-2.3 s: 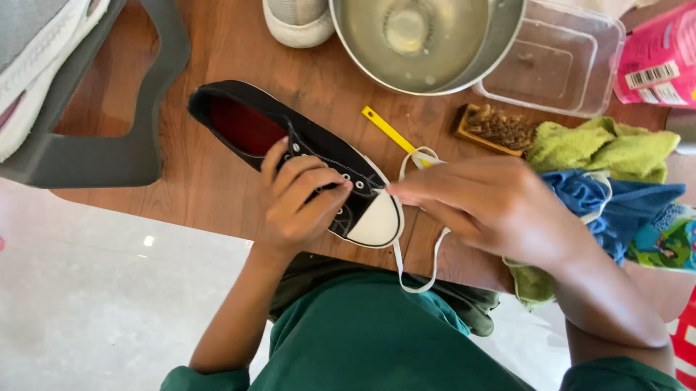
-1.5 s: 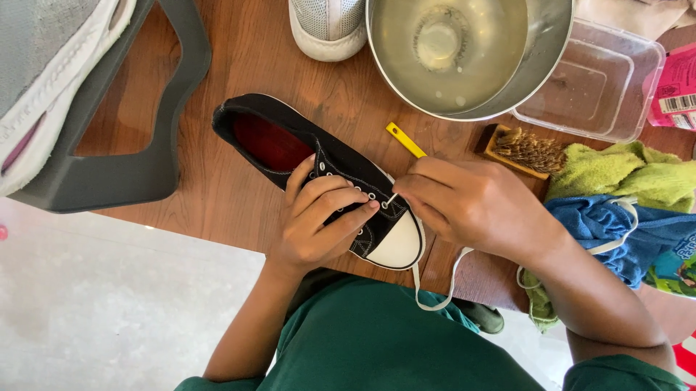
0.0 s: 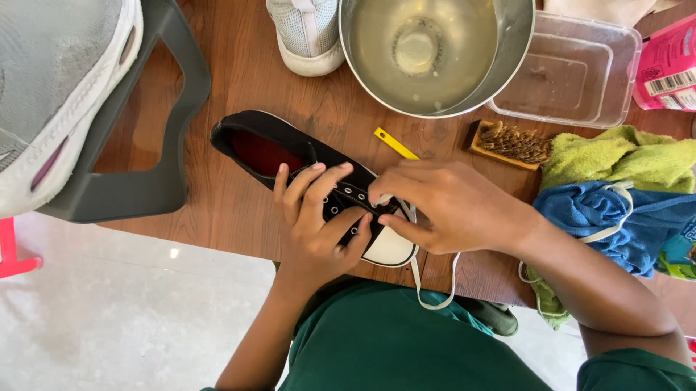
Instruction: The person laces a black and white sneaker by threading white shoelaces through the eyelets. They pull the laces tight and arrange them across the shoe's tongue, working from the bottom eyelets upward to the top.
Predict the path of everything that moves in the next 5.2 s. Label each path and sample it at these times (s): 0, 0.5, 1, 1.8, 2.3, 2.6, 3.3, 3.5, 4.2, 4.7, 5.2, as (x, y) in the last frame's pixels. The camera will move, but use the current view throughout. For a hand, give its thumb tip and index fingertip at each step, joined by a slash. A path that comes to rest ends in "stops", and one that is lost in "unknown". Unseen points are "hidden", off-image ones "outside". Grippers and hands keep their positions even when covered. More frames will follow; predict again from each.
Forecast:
black sneaker with white toe cap: (313, 185) (312, 185) (317, 191) (314, 188) (312, 192) (313, 189) (316, 193) (318, 193) (323, 197) (335, 199) (336, 201)
white shoelace: (433, 305) (434, 306) (432, 306) (431, 307) (428, 306) (428, 303) (430, 308) (431, 310) (432, 312) (442, 209) (485, 245)
left hand: (369, 208)/(363, 215) (367, 208)/(361, 214) (335, 256)/(340, 252) (351, 228)/(358, 210) (350, 238)/(354, 246) (354, 234)/(361, 240) (353, 234)/(364, 238) (366, 258)/(349, 247) (369, 313)/(352, 326) (334, 230)/(336, 202) (349, 232)/(334, 232)
right hand: (381, 215)/(377, 203) (374, 215)/(377, 190) (375, 235)/(350, 229) (367, 220)/(370, 221) (371, 220)/(374, 223) (374, 230)/(380, 232) (378, 232)/(370, 239) (375, 232)/(369, 236) (380, 229)/(367, 214) (378, 303)/(397, 297) (373, 240)/(399, 231)

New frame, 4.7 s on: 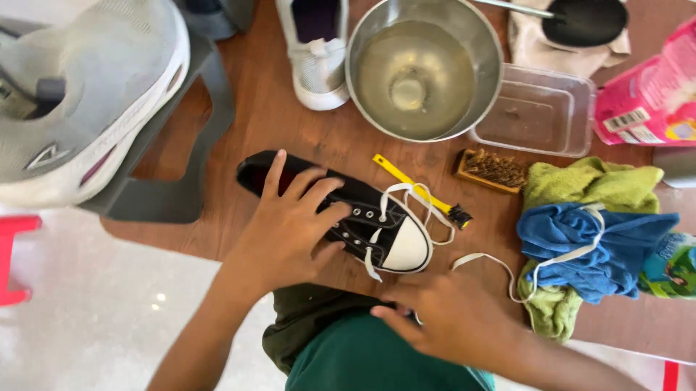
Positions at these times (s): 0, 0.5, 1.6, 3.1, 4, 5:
black sneaker with white toe cap: (339, 213) (341, 214) (347, 224) (349, 239) (347, 253) (366, 208)
white shoelace: (435, 223) (474, 255) (477, 260) (410, 297) (473, 189) (300, 192)
left hand: (337, 242)/(341, 215) (352, 242)/(338, 242) (362, 237)/(336, 218) (376, 245)/(340, 252) (380, 269)/(336, 263) (385, 217)/(360, 221)
right hand: (377, 312)/(396, 309) (373, 251)/(397, 244) (383, 240)/(390, 244) (440, 376)/(450, 386) (428, 215)/(421, 203) (401, 247)/(406, 252)

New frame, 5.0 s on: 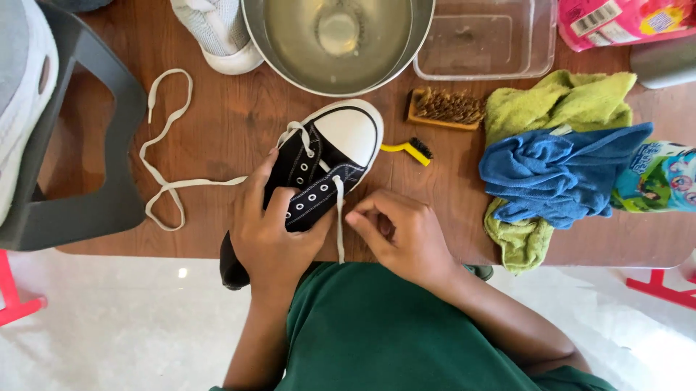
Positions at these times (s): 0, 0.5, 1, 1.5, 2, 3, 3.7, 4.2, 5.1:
white shoelace: (223, 182) (246, 177) (287, 139) (276, 138) (290, 150) (301, 154) (342, 187) (352, 185) (354, 215)
left hand: (328, 190)/(298, 200) (335, 192)/(300, 192) (338, 194)/(298, 198) (337, 189)/(299, 194) (339, 193)/(298, 198) (340, 194)/(301, 198) (337, 190)/(295, 187) (374, 238)/(386, 230) (391, 252)/(408, 236)
right hand: (350, 218)/(358, 221) (362, 209)/(365, 224) (475, 197)/(504, 217) (348, 189)/(363, 199) (458, 242)/(485, 240) (397, 219)/(398, 222) (484, 186)/(463, 199) (386, 267)/(371, 252) outside/(464, 344)

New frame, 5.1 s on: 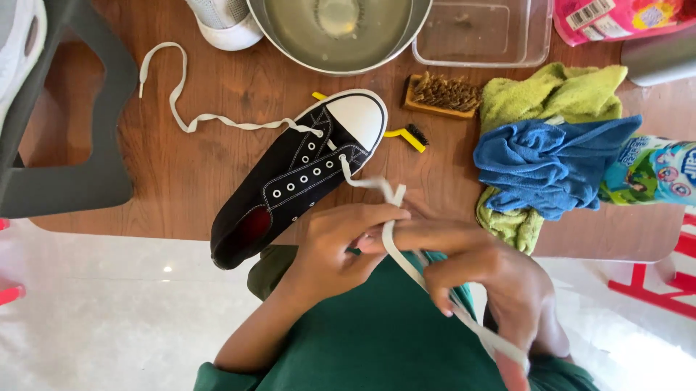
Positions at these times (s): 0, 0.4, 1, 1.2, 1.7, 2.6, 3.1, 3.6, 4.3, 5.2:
white shoelace: (353, 180) (341, 180) (338, 173) (334, 183) (292, 156) (302, 143) (297, 130) (296, 129) (318, 148) (302, 134)
left hand: (386, 232)/(403, 215) (365, 210)/(348, 219) (409, 253)/(405, 260) (355, 256)/(400, 242) (241, 215)/(277, 182) (289, 163)/(298, 150) (284, 138)/(293, 138) (286, 147)/(298, 177) (292, 148)/(276, 154) (291, 148)/(286, 148)
right hand: (531, 380)/(457, 317) (470, 279)/(511, 283) (435, 179)/(409, 192) (449, 160)/(426, 162) (319, 199)/(320, 207) (323, 169)/(340, 182) (338, 160)/(333, 148) (317, 159)/(312, 141) (329, 155)/(339, 165) (314, 158)/(321, 163)

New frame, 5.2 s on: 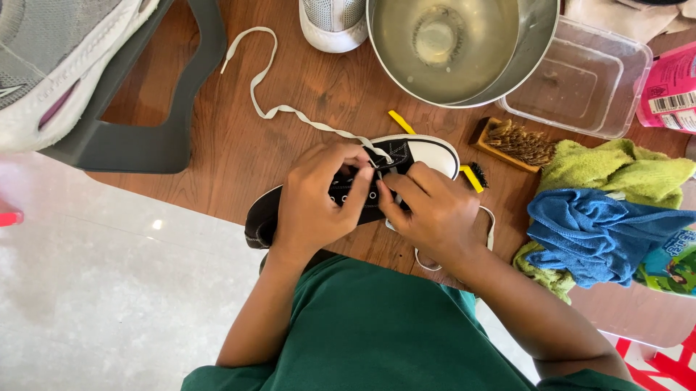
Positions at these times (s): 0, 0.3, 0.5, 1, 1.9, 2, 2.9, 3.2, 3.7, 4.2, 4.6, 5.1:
black sneaker with white toe cap: (352, 191) (353, 192) (354, 193) (361, 197) (368, 204) (369, 207) (370, 202) (373, 205) (365, 201) (373, 202) stops
white shoelace: (378, 153) (379, 156) (380, 156) (387, 160) (392, 183) (396, 186) (397, 185) (398, 187) (374, 170) (376, 171) (353, 153) (370, 160)
left hand: (371, 167)/(367, 166) (361, 165)/(372, 159) (362, 162)/(376, 161) (379, 171)/(384, 168) (326, 136)/(348, 122) (362, 160)/(377, 147) (319, 152)/(330, 144) (351, 170)/(352, 166) (286, 123)/(280, 126) (358, 165)/(348, 165) (281, 99)/(268, 107) (366, 173)/(373, 158)
right hand: (385, 179)/(389, 185) (386, 174)/(388, 184) (387, 177)/(389, 184) (391, 178)/(399, 192) (432, 182)/(401, 167) (439, 178)/(406, 165) (442, 175)/(400, 162) (440, 190)/(410, 154) (441, 250)/(400, 191) (441, 255)/(401, 190) (432, 247)/(401, 171) (429, 236)/(398, 171)

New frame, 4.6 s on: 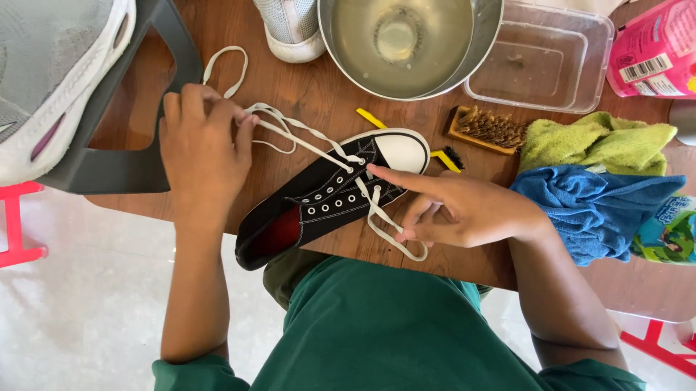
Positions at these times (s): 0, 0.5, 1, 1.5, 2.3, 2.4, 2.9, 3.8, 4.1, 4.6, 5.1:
white shoelace: (326, 155) (338, 160) (310, 155) (321, 165) (329, 158) (328, 165) (292, 160) (290, 170) (333, 156) (323, 166) (319, 168)
left hand: (251, 113)/(240, 122) (337, 172)/(341, 158) (242, 138)/(238, 140) (332, 165)/(326, 166) (332, 164)/(330, 153) (330, 171)/(323, 162) (261, 164)/(256, 159) (379, 233)/(365, 129) (349, 188)/(300, 116) (386, 236)/(394, 204) (365, 203)/(372, 200)
right hand: (406, 237)/(370, 168) (404, 227)/(368, 168) (402, 207)/(368, 170) (397, 207)/(375, 185) (386, 186)/(371, 176) (388, 189)/(371, 176) (390, 185)/(375, 176) (370, 264)/(381, 254) (412, 226)/(400, 242) (432, 185)/(415, 210) (423, 166)/(419, 154)

